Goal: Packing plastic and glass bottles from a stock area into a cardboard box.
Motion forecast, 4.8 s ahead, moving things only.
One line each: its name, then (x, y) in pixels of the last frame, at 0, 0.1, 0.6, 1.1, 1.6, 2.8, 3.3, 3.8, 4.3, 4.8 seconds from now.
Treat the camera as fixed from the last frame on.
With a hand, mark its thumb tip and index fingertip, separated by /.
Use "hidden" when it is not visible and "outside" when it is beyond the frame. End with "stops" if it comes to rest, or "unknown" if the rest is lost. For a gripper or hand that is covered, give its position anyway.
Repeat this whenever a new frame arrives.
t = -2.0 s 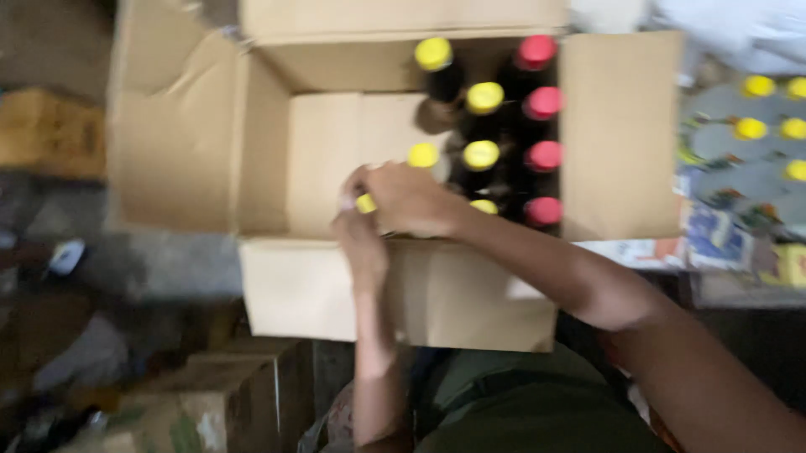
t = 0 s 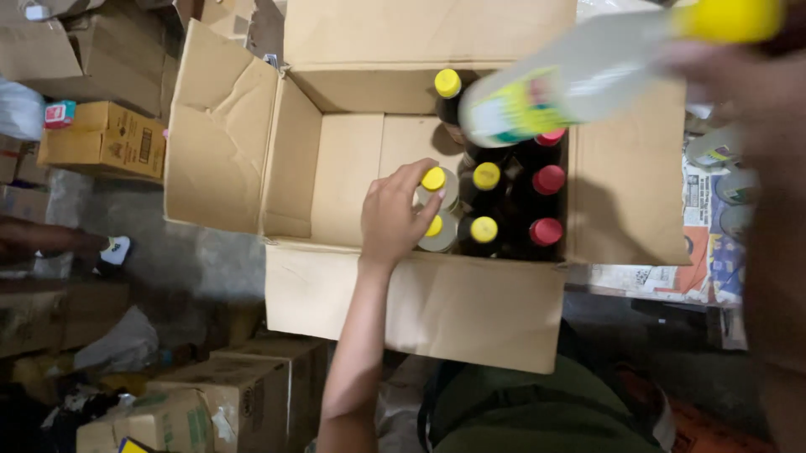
clear bottle with yellow cap: hidden (497, 92) (427, 136) (463, 131) stops
clear bottle with yellow cap: (715, 147) (715, 147) (715, 147) (715, 147) (733, 148) hidden (426, 71) (441, 98) (448, 108) (499, 57)
dark bottle with yellow cap: (452, 103) (452, 103) (452, 103) (452, 103) (452, 103) (452, 103) (471, 99) (490, 95) (493, 105) (553, 49)
left hand: (441, 190)/(433, 162) (448, 191)/(440, 163) (443, 186)/(409, 141) (451, 193)/(424, 150) (441, 147)/(424, 112) (440, 83)/(437, 40) (444, 120)/(435, 75) (455, 140)/(452, 110) (456, 156)/(454, 127) (403, 165)/(396, 139)

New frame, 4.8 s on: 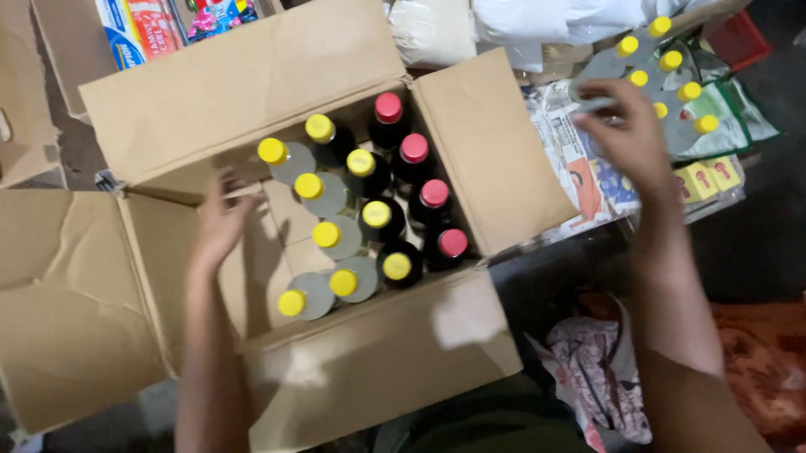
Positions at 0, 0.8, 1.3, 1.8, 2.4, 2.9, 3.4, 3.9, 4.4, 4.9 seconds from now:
clear bottle with yellow cap: (615, 127) (620, 114) (561, 139) (154, 314) (209, 271) (214, 294) stops
clear bottle with yellow cap: (680, 136) (680, 136) (680, 136) (680, 136) (680, 136) (680, 136) (680, 136) (625, 109) (576, 136) hidden
left hand: (255, 196)/(234, 167) (208, 239)/(220, 196) (287, 247)/(246, 205) (322, 260)/(228, 226) (320, 256)/(273, 215) (296, 273)/(276, 234) (294, 296)/(272, 275) (323, 280)/(312, 263) (299, 254)/(289, 228) (153, 242)/(104, 202)
right hand: (573, 118)/(580, 85) (631, 105)/(633, 108) unknown

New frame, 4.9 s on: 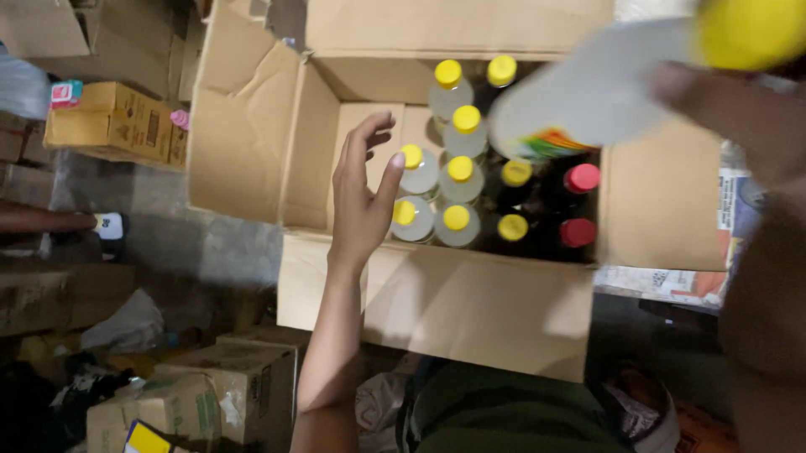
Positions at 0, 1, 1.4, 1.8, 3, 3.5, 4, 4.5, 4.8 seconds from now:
clear bottle with yellow cap: (598, 91) (437, 140) (466, 129) stops
clear bottle with yellow cap: outside outside outside outside hidden hidden (437, 59) (446, 102) (451, 91)
left hand: (398, 154)/(385, 118) (439, 161)/(441, 141) (391, 155)/(381, 119) (497, 218)/(510, 190) (513, 246)/(531, 233) (436, 217)/(444, 203) (436, 221)/(435, 202) stops
right hand: (620, 88)/(623, 62) (441, 150)/(451, 115) (710, 103)/(710, 104) outside unknown

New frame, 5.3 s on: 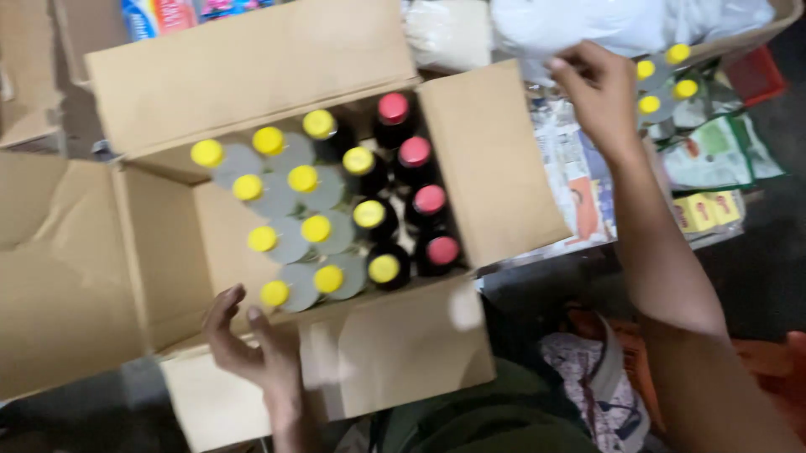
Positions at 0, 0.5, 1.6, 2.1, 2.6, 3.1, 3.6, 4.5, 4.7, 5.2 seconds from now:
clear bottle with yellow cap: (642, 111) (591, 141) (485, 290) (152, 331) (239, 327) hidden hidden (80, 357) stops
clear bottle with yellow cap: (640, 76) (640, 76) (640, 76) (640, 76) (640, 76) (640, 76) (429, 79) (439, 112) (423, 167) outside
left hand: (252, 308)/(233, 295) (249, 284)/(232, 275) (497, 333)/(449, 257) (232, 299)/(134, 274) (270, 343)/(245, 281) (190, 317)/(133, 264) (436, 88)/(436, 71) (448, 120)/(454, 83) (457, 129)/(465, 81) (86, 151)/outside
right hand: (557, 66)/(558, 63) (603, 136)/(627, 119) (522, 297)/(529, 232) (433, 306)/(406, 230) (452, 249)/(439, 212) (454, 214)/(449, 193) (501, 206)/(499, 188) (498, 207)/(495, 189) (493, 205)/(491, 187) (506, 191)/(504, 172)

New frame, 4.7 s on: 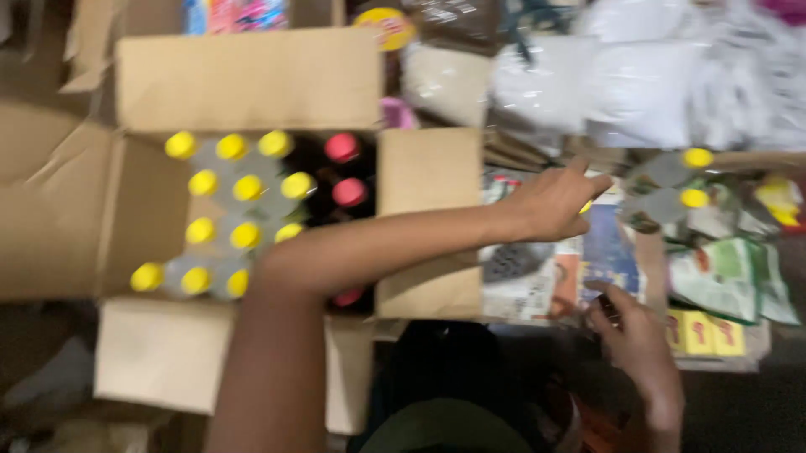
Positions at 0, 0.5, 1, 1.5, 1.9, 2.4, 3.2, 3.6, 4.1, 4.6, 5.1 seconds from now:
clear bottle with yellow cap: (535, 245) (257, 235) (155, 259) (239, 254) (274, 246) (226, 253) stops
clear bottle with yellow cap: (659, 208) (659, 208) (659, 208) (659, 208) (659, 208) (659, 208) (729, 259) (723, 253) (473, 361) (187, 147) (269, 156)
left hand: (584, 223)/(611, 181) (317, 184)/(281, 116) (142, 230)/(119, 213) (247, 241)/(233, 224) (280, 240)/(269, 222) (356, 299)/(343, 254) (454, 341)/(461, 312) (491, 347)/(500, 305) (507, 390)/(468, 296) (216, 170)/(110, 127) (278, 177)/(248, 145)
right hand: (590, 306)/(593, 287) (612, 300)/(617, 280) (634, 280)/(640, 272) (625, 275)/(627, 259) (631, 287)/(640, 265) (640, 277)/(646, 261) (722, 249)/(752, 241) (738, 253)/(743, 253) (561, 302)/(584, 266) (471, 277)/(491, 205) (515, 263)/(528, 237)

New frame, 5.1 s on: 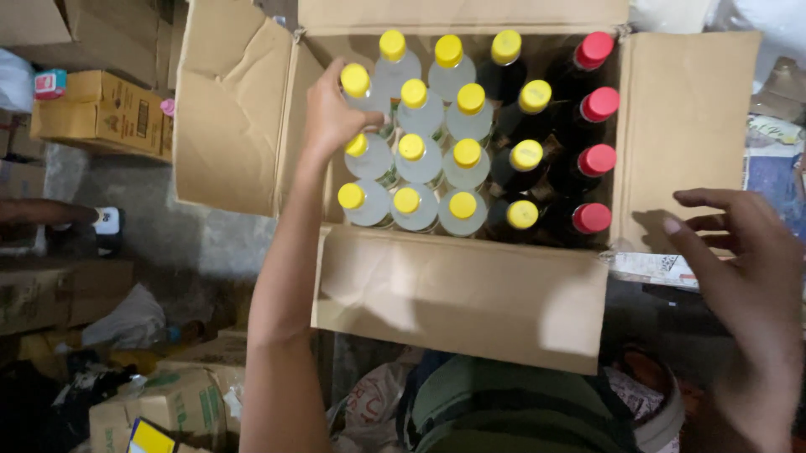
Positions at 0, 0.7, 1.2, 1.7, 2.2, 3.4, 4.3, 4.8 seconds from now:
clear bottle with yellow cap: (364, 98) (322, 130) stops
clear bottle with yellow cap: outside outside outside outside outside (366, 40) (523, 39) (523, 39)
left hand: (382, 117)/(358, 78) (359, 147)/(326, 104) (559, 277)/(566, 254) (587, 274)/(593, 254) (756, 330)/(772, 255) (399, 60)/(339, 7) (378, 199)/(376, 189) (381, 253)/(382, 244)
right hand: (667, 224)/(685, 199) (753, 246)/(764, 233) outside outside outside (672, 293)/(680, 258) (684, 251)/(688, 240) (739, 254)/(745, 241)

